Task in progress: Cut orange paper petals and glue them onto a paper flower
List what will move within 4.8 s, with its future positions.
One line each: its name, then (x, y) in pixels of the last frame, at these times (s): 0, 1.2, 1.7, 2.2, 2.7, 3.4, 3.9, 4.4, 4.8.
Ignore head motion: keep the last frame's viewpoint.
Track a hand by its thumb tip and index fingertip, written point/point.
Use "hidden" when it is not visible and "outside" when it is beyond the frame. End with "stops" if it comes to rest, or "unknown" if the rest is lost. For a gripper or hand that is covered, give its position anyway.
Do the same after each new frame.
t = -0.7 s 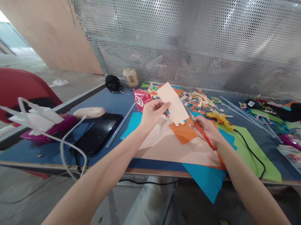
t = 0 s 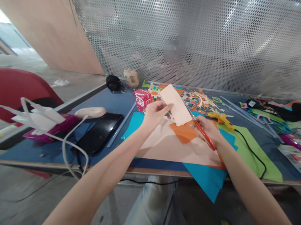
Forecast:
pale peach paper piece: (175, 105) (179, 108) (180, 109) (180, 111) (182, 113) (184, 115) (177, 108) (177, 109) (172, 104)
red-handled scissors: (198, 127) (198, 127) (198, 126) (198, 126) (199, 126) (199, 126) (204, 116) (220, 93) (217, 94)
left hand: (175, 106)/(171, 109) (178, 109)/(174, 112) (178, 109)/(175, 112) (179, 111)/(177, 113) (183, 114)/(179, 117) (184, 116)/(179, 117) (176, 107)/(172, 112) (177, 108)/(171, 114) (170, 105)/(169, 106)

